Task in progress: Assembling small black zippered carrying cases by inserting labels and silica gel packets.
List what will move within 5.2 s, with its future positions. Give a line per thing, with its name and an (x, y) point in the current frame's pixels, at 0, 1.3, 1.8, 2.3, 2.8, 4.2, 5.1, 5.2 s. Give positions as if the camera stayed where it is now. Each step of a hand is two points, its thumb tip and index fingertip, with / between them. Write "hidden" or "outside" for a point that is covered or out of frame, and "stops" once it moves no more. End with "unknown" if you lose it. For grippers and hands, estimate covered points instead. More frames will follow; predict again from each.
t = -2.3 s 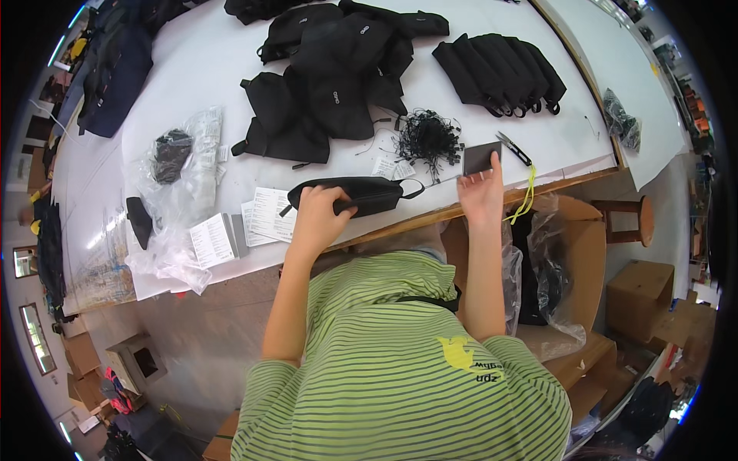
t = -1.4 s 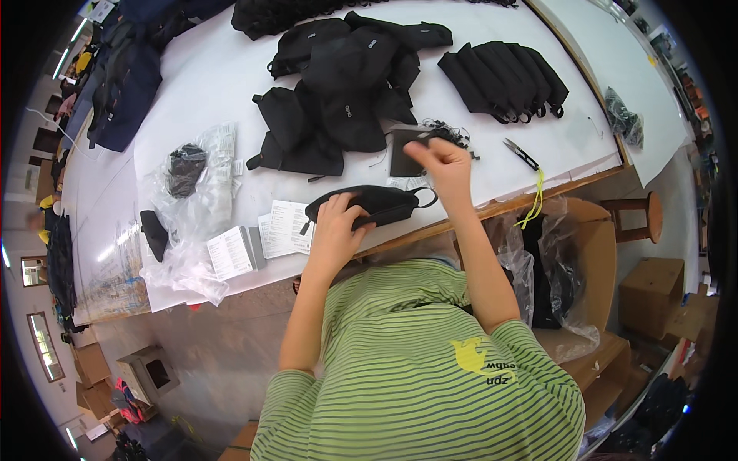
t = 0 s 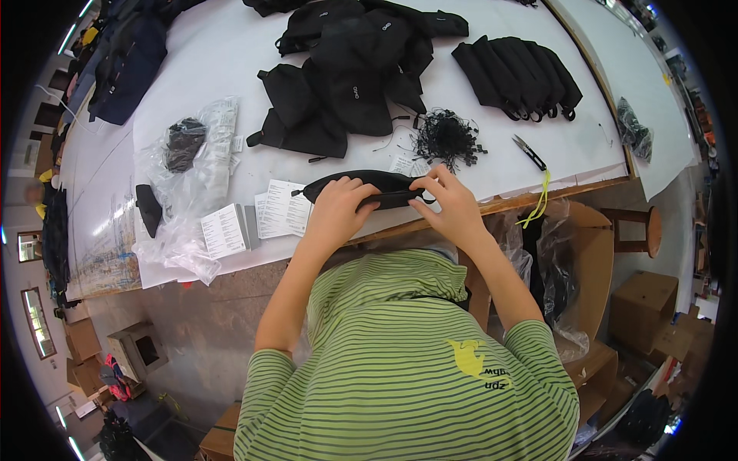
black zippered pouch: (367, 189) (375, 204) (379, 212) (382, 204) (386, 208) (380, 216) (344, 212) (339, 211)
left hand: (375, 205)/(375, 195) (396, 220)/(394, 207) (400, 172)/(393, 156) (380, 206)/(369, 192) (374, 209)/(372, 201) (390, 224)/(385, 207) (338, 199)/(353, 197) (333, 197)/(349, 196)
right hand: (415, 203)/(418, 189) (415, 216)/(414, 204) (413, 214)/(414, 207) (415, 212)/(414, 201) (426, 196)/(424, 184) (403, 166)/(405, 152) (368, 237)/(378, 232) (367, 248)/(375, 243)

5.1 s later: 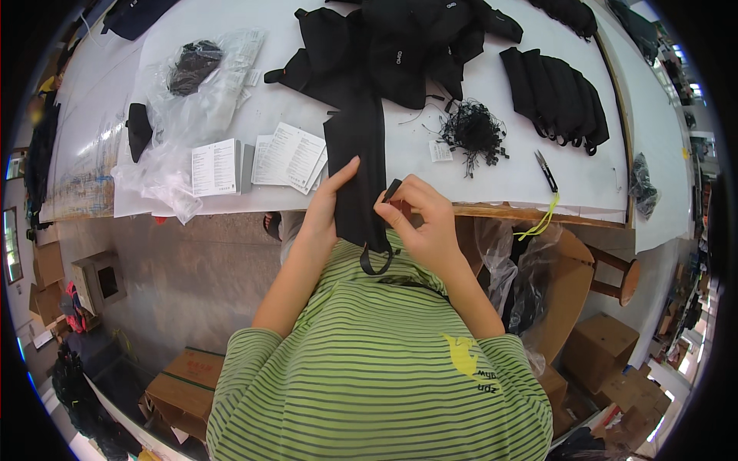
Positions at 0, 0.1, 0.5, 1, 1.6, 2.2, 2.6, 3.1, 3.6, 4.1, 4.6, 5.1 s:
black zippered pouch: (357, 175) (351, 173) (351, 175) (371, 156) (362, 149) (380, 162) (403, 186) (611, 143) (599, 117) (604, 121) (606, 120) (596, 114)
left hand: (352, 160)/(368, 162) (348, 157)/(364, 159) (346, 159)/(360, 161) (364, 168)/(366, 150) (367, 169)/(351, 141) (328, 169)/(318, 147) (361, 181)/(344, 167) (375, 208)/(377, 206) (391, 227)/(393, 224) stops
right hand: (381, 208)/(392, 206) (376, 220)/(386, 216) (378, 233)/(387, 230) (395, 231)/(402, 192) (385, 253)/(377, 225) (427, 203)/(429, 178) (443, 200)/(444, 185) (611, 167)/(609, 160) (595, 130)/(594, 132) (597, 137)/(595, 140) (599, 133)/(595, 138) (587, 128)/(581, 131)

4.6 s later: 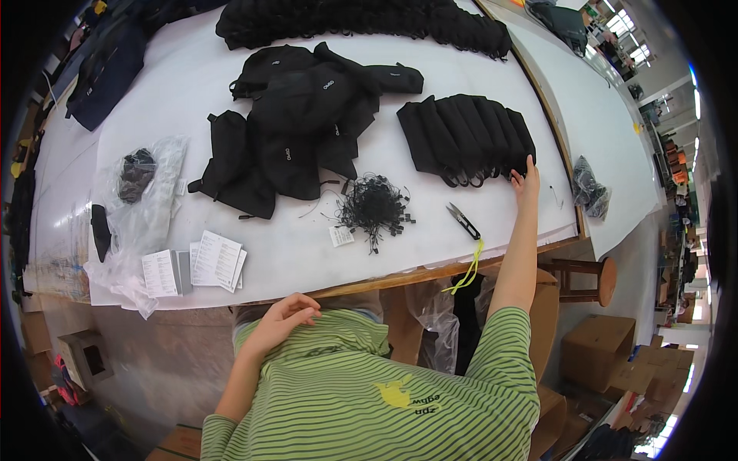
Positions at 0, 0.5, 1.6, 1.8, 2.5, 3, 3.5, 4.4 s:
black zippered pouch: (522, 142) (505, 143) stops
gray and white hang tag: hidden hidden hidden hidden (225, 244) (277, 265) (277, 259) (294, 273)
black tag string: hidden hidden hidden hidden hidden hidden (393, 211) (309, 260)
fanned white printed labels: (217, 260) (217, 260) (217, 260) (220, 258) (224, 273) (210, 268) (203, 274) (203, 274)
left hand: (312, 311)/(317, 308) (313, 309)/(318, 307) (244, 272)/(250, 271) (231, 269)/(216, 250) (219, 261)/(222, 239) (274, 293)/(283, 271) (272, 276)/(277, 258) (290, 259)/(295, 244)
right hand: (526, 154)/(524, 160) (509, 156)/(506, 160) (521, 165)/(529, 151) (473, 165)/(474, 163) (413, 190)/(421, 187) (493, 150)/(493, 148) (422, 171)/(419, 171) (312, 265)/(316, 263)

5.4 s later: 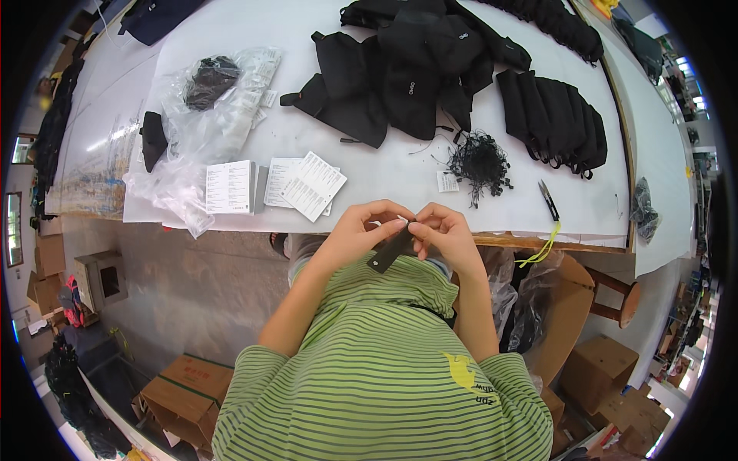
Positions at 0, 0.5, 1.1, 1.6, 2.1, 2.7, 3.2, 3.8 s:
black zippered pouch: (344, 116) (344, 116) (347, 114) (355, 130) (380, 181) (377, 180) stops
gray and white hang tag: (391, 248) (391, 250) (393, 227) (400, 229) (395, 262) (384, 260) (406, 223) (404, 255)
black tag string: (411, 221) (413, 218) (409, 208) (416, 215) hidden hidden (412, 235) (406, 243)
left hand: (403, 225)/(408, 221) (405, 223)/(407, 220) (323, 111)/(322, 98) (331, 146)/(317, 142) (385, 234)/(387, 223) (378, 235)/(378, 227) (388, 241)/(388, 235) (397, 249)/(395, 245)
right hand: (413, 225)/(414, 225) (412, 222)/(412, 224) (414, 214)/(407, 217) (415, 224)/(412, 224) (401, 242)/(401, 233) (397, 243)/(398, 233) (429, 238)/(435, 226) (416, 240)/(416, 238)

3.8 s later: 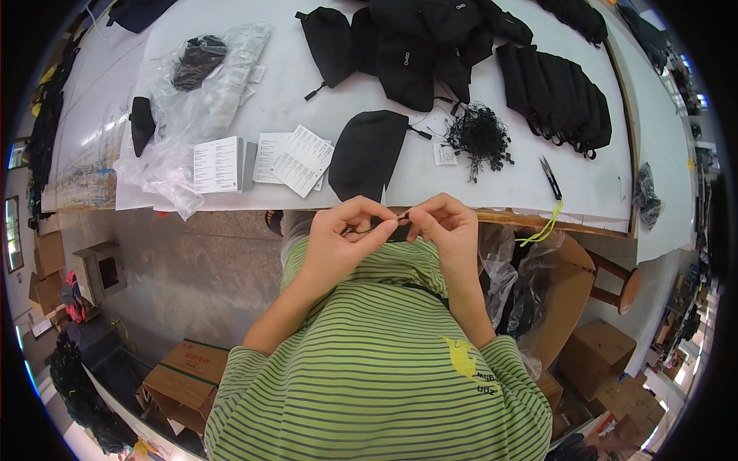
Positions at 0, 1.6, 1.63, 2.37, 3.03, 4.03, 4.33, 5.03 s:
black zippered pouch: (367, 156) (400, 165) (399, 165) (399, 151) (386, 182) (418, 171) (411, 201) (412, 220)
gray and white hang tag: (399, 230) (447, 186) (446, 184) (462, 173) (449, 169) (566, 201) (535, 164) (515, 165)
black tag string: (400, 218) (478, 202) (478, 200) (474, 198) hidden (526, 188) (503, 186) (492, 210)
left hand: (391, 224)/(389, 220) (374, 161)/(382, 147) (374, 159)/(380, 145) (380, 155)/(382, 145) (372, 205)/(386, 190) (401, 181)/(397, 167) (393, 218)/(391, 201) (391, 239)/(387, 225)
right hand: (411, 215)/(411, 212) (505, 201)/(501, 204) (505, 201)/(500, 203) (490, 201)/(484, 204) (468, 195)/(457, 155) (574, 205)/(559, 196) (536, 172)/(523, 165) (527, 167)/(512, 186)

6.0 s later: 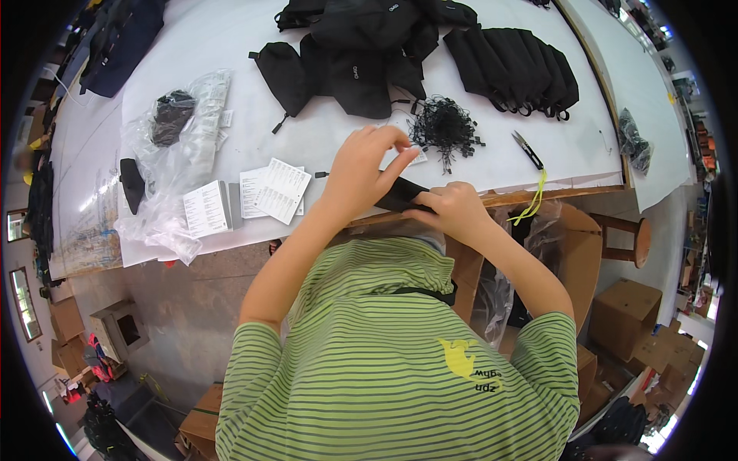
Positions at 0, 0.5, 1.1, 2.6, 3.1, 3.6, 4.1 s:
black zippered pouch: (394, 194) (383, 188) (361, 161) (343, 176) (322, 172) (324, 161) (366, 186)
left hand: (412, 167)/(406, 149) (411, 150)/(403, 139) (339, 184)/(303, 153) (343, 179)/(352, 169) (311, 164)/(329, 157) (304, 167)/(317, 150) (302, 187)/(290, 169)
right hand: (408, 218)/(426, 207) (405, 208)/(421, 201) (387, 196)/(401, 186) (380, 193)/(385, 185) (365, 238)/(373, 229) (384, 225)/(396, 190) (412, 195)/(412, 173)

